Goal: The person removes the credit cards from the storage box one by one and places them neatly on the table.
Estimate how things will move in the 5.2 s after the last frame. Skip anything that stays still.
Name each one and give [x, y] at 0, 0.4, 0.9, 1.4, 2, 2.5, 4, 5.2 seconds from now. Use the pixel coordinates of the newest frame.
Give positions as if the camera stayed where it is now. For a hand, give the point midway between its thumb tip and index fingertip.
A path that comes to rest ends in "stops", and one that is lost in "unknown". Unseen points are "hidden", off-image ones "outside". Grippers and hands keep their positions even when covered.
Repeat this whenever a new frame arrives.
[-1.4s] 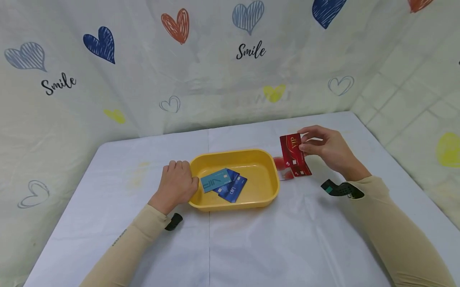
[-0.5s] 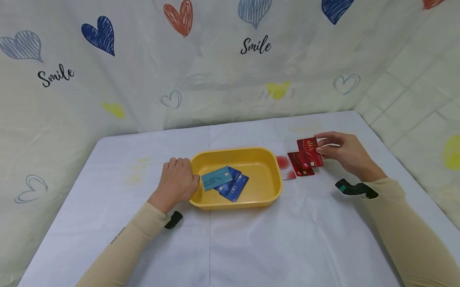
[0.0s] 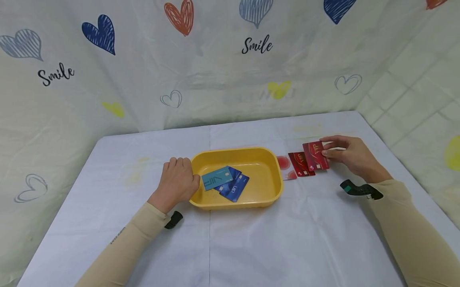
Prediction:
right hand: [328, 145] [330, 148] [331, 150] [330, 151] [327, 147] [313, 144] [272, 139] [235, 143]

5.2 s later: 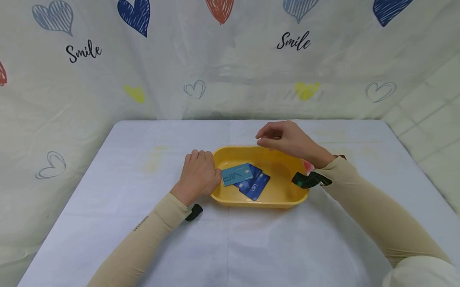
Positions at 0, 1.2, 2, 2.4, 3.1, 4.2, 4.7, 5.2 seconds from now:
teal VIP card: [237, 175] [237, 175] [238, 175] [237, 175] [237, 177] [239, 184] stops
right hand: [264, 141] [243, 156] [241, 170] [240, 175] [239, 178] [241, 179] [242, 178] [242, 176]

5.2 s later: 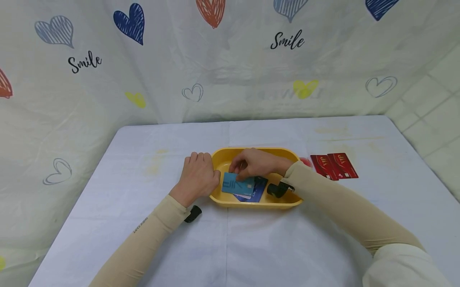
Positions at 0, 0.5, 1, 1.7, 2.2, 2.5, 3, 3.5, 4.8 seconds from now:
teal VIP card: [238, 184] [238, 184] [239, 182] [238, 180] [238, 176] [240, 176] [245, 172] [256, 167] [294, 156]
right hand: [240, 177] [240, 175] [239, 171] [241, 168] [242, 164] [245, 162] [251, 159] [264, 152] [306, 142]

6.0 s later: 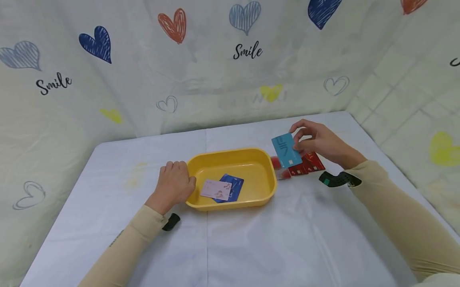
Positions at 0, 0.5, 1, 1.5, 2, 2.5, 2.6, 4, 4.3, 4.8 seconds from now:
teal VIP card: [287, 151] [298, 150] [307, 151] [316, 151] [322, 152] [327, 153] [328, 153] [327, 158] stops
right hand: [299, 138] [310, 139] [320, 140] [331, 141] [336, 143] [339, 144] [340, 144] [343, 146] [340, 142] [319, 134]

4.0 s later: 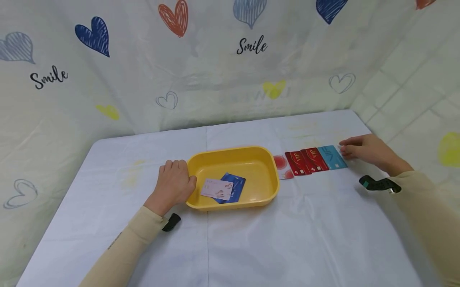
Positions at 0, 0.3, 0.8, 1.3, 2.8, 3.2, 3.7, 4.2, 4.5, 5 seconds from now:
right hand: [348, 146] [345, 141] [325, 134] [303, 131] [239, 143] [225, 151] [213, 162] [214, 172] [214, 179] [216, 186]

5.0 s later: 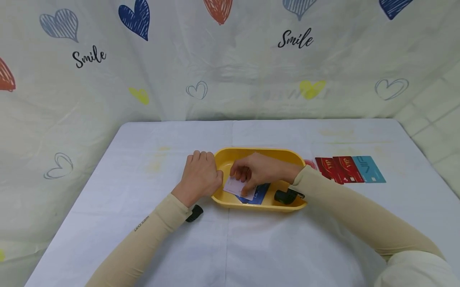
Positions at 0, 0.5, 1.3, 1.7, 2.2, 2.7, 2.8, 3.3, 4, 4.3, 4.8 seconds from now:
right hand: [243, 186] [243, 187] [247, 185] [247, 186] [245, 183] [244, 180] [244, 180] [243, 182] [246, 181] [246, 178] [250, 174]

